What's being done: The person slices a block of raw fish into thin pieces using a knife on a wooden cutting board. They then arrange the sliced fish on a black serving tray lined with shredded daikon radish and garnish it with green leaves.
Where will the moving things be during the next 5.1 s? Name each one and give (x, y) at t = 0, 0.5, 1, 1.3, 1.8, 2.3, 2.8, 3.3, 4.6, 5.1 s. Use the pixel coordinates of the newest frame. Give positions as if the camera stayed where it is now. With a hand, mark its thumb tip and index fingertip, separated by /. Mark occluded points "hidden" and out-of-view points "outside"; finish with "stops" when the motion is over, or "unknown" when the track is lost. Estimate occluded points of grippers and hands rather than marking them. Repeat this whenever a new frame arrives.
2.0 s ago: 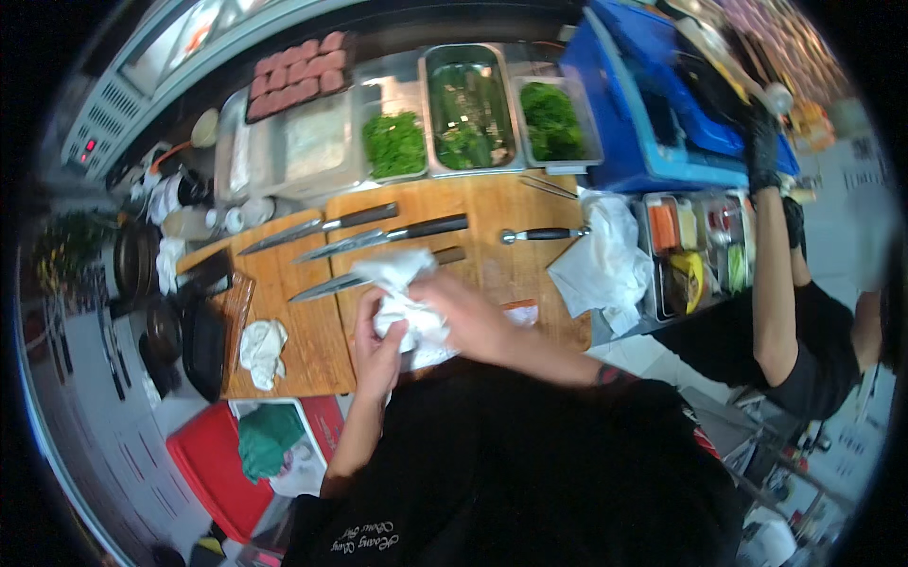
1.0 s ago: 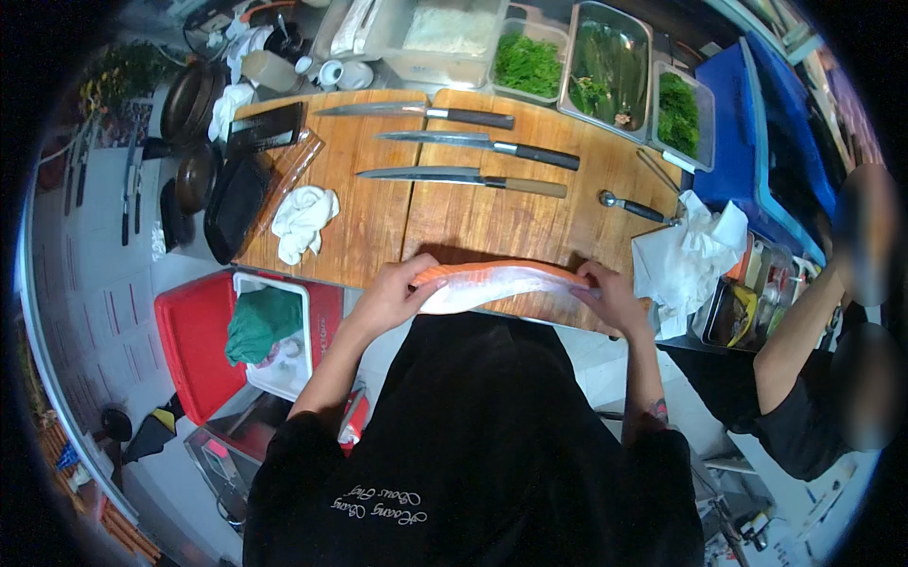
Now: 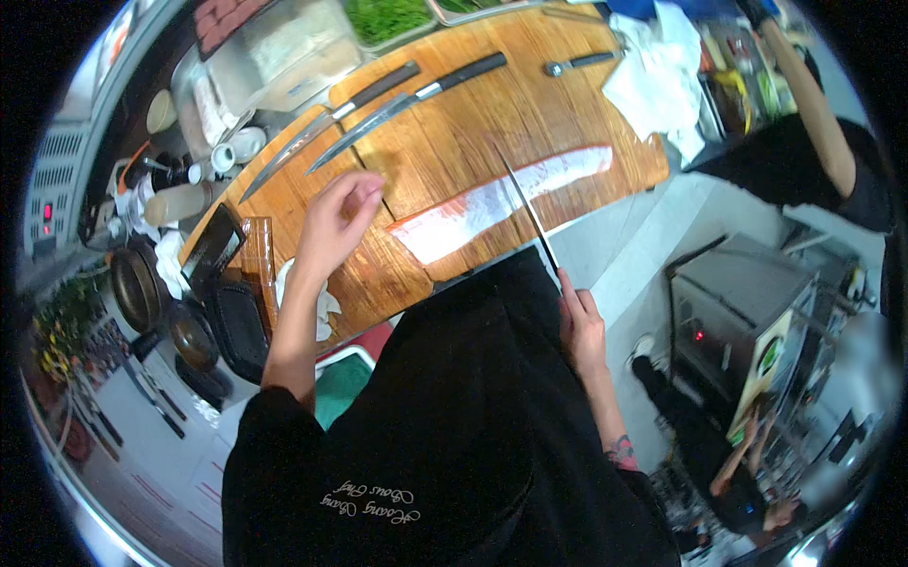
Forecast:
wooden-handled sashimi knife: (536, 227) (540, 229) (557, 299) (612, 313) (652, 250) (682, 205) (617, 153) (616, 155) (599, 168) (606, 180)
long salmon belly strip: (499, 200) (511, 188) (524, 183) (579, 154) (580, 168) (585, 161) (552, 136) stops
wide salmon block: hidden hidden (479, 225) (501, 219) (546, 207) stops
left hand: (376, 195)/(377, 182) (472, 200)/(468, 178) (482, 196)/(477, 170) (574, 171)/(562, 138) (584, 189)/(581, 162) (566, 130)/(554, 111) (545, 140)/(536, 127) (544, 142)/(538, 132) (547, 156)/(539, 143) (521, 154)/(512, 142)
right hand: (562, 304)/(562, 272) (548, 292)/(540, 248) (561, 356)/(562, 321) (602, 363)/(614, 341) (629, 300)/(633, 288) (661, 239)/(659, 224) (619, 198)/(605, 167) (620, 201)/(606, 170) (606, 207)/(590, 177) (616, 227)/(605, 197)

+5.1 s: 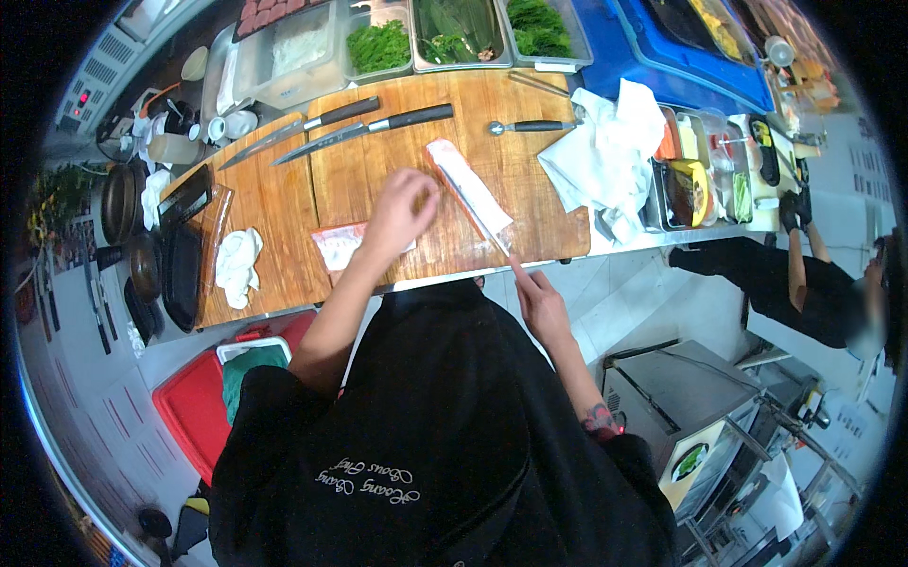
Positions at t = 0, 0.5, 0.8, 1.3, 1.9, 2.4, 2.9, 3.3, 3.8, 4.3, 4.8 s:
wooden-handled sashimi knife: (490, 234) (564, 274) (573, 265) (553, 269) (532, 254) (526, 238) (525, 295) (527, 262) (518, 240) (522, 299) (517, 251)
long salmon belly strip: (470, 187) (473, 197) (515, 226) (501, 229) (488, 231) (488, 231) (487, 231) (504, 230) stops
left hand: (436, 200)/(431, 187) (456, 179)/(446, 164) (509, 215)/(498, 205) (499, 253)/(501, 234) (520, 247)/(524, 239) (518, 247)/(520, 239) (517, 245)/(534, 231) (510, 247)/(516, 238) (511, 247)/(513, 238) (512, 245)/(522, 229) (507, 246)/(510, 236)
right hand: (520, 290)/(514, 259) (568, 322)/(574, 303) (576, 316)/(583, 288) (556, 325)/(561, 296) (531, 315)/(536, 279) (525, 307)/(531, 270) (525, 360)/(531, 324) (525, 328)/(532, 291) (518, 305)/(523, 270) (522, 364)/(527, 330) (516, 322)/(521, 285)

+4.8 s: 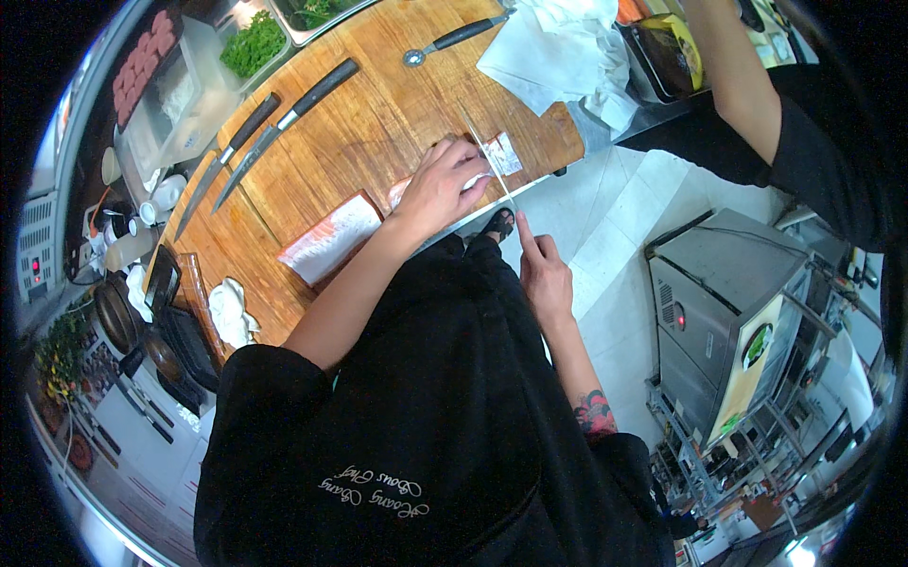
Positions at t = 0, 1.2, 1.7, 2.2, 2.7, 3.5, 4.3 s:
wooden-handled sashimi knife: (502, 181) (497, 188) (485, 176) (528, 255) (489, 188) (495, 210) (481, 195)
left hand: (486, 182)/(485, 170) (475, 186)/(475, 175) (473, 187)/(475, 175) (476, 186)/(480, 163) (468, 190)/(468, 175) (465, 187)/(469, 172) (458, 194)/(458, 182)
right hand: (530, 259)/(520, 218) (524, 258)/(515, 219) (517, 249)/(504, 207) (553, 327)/(550, 292) (515, 259)/(505, 220) (522, 280)/(510, 238) (514, 267)/(500, 228)

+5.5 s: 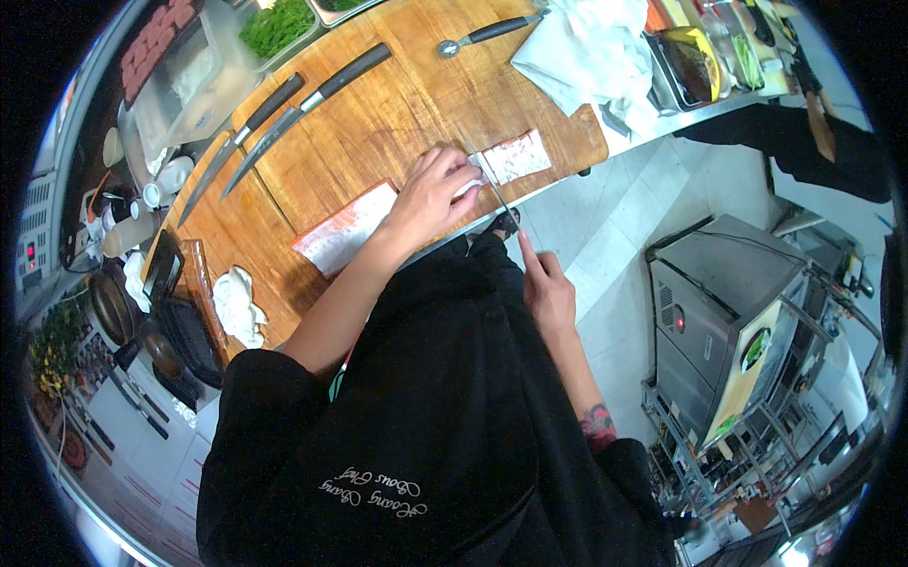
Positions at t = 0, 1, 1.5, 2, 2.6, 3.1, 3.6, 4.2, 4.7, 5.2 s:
wooden-handled sashimi knife: (504, 203) (516, 237) (486, 195) (479, 190) (519, 246) (470, 195) (504, 243) (470, 204) (468, 208) (566, 267)
long salmon belly strip: (501, 163) (500, 162) (492, 167) (491, 168) (489, 166) (489, 168) (492, 167) (484, 171) stops
left hand: (476, 191)/(476, 178) (473, 192)/(480, 168) (463, 196)/(464, 183) (463, 197)/(466, 179) (456, 201)/(454, 185) (453, 200)/(452, 186) (456, 198)/(463, 170) (446, 201)/(444, 187) (445, 200)/(445, 180) (450, 199)/(441, 179)
right hand: (533, 273)/(521, 233) (541, 307)/(532, 267) (518, 261)/(504, 222) (512, 259)/(499, 219) (541, 309)/(534, 274) (506, 263)/(490, 223) (534, 310)/(522, 272) (508, 272)/(492, 232) (504, 274)/(487, 233) (593, 318)/(599, 289)

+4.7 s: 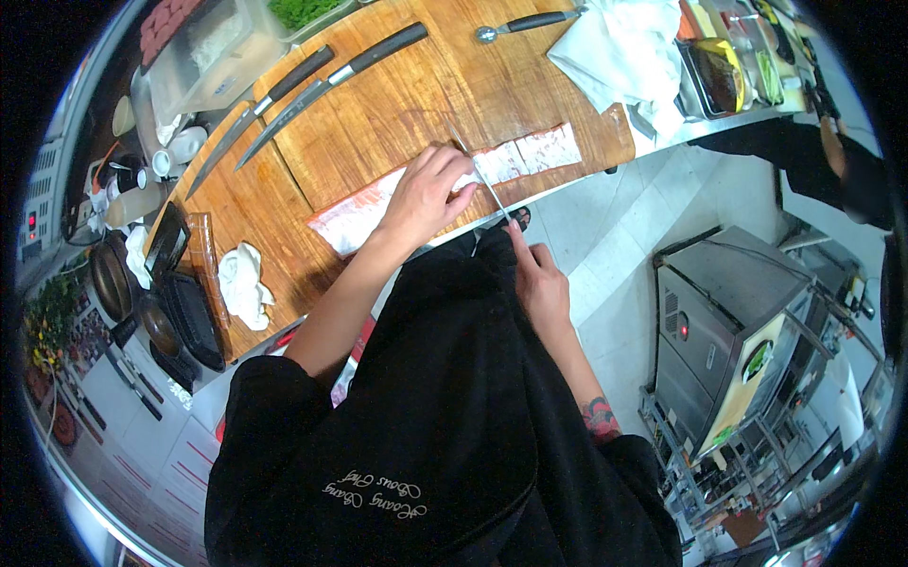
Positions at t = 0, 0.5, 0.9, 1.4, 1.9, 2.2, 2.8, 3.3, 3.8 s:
wooden-handled sashimi knife: (495, 196) (589, 263) (530, 126) (425, 112) (449, 110) (449, 110) (449, 110) hidden hidden
wide salmon block: (356, 214) (356, 214) (356, 214) (393, 216) (347, 248) (65, 238) hidden hidden hidden
left hand: (472, 186)/(474, 165) (476, 186)/(468, 165) (412, 215)/(397, 204) (399, 214)/(385, 201) (357, 231)/(357, 209) (74, 225)/(82, 186) unknown
right hand: (525, 266)/(512, 223) (609, 317)/(617, 287) (594, 157)/(592, 134) (494, 106)/(496, 93) (490, 50)/(480, 25) unknown

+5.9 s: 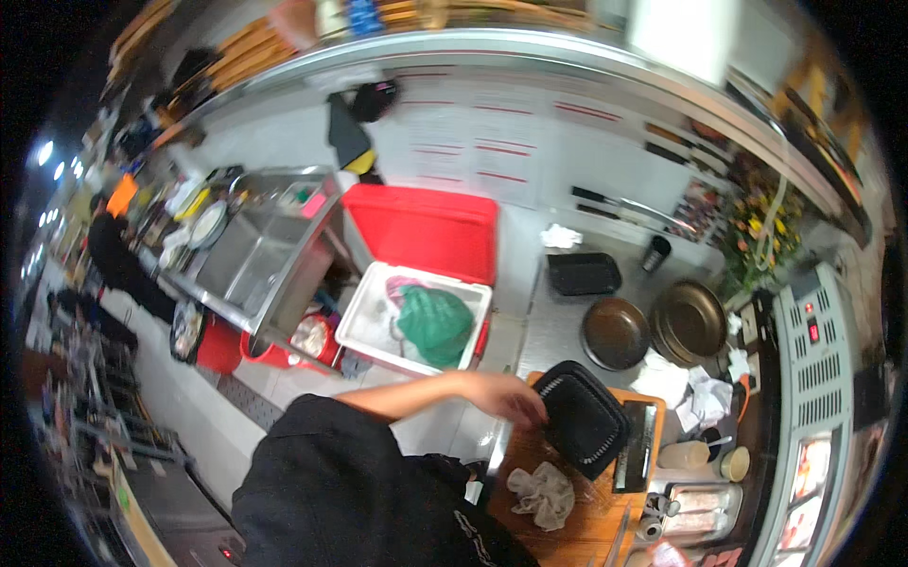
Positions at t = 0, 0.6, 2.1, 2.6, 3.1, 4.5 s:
small salmon piece: hidden hidden (487, 529) outside outside hidden
white wiping cloth: (542, 495) (542, 495) (542, 495) (542, 495) (552, 488) (537, 535)
left hand: (524, 424)/(542, 418) (338, 107)/(323, 91) (340, 151)/(347, 144) (438, 470)/(464, 475) (535, 499)/(554, 497) (733, 384)/(731, 387)
right hand: (684, 514)/(706, 509) (593, 533)/(611, 523) (487, 544)/(511, 547) outside outside outside/(556, 566)

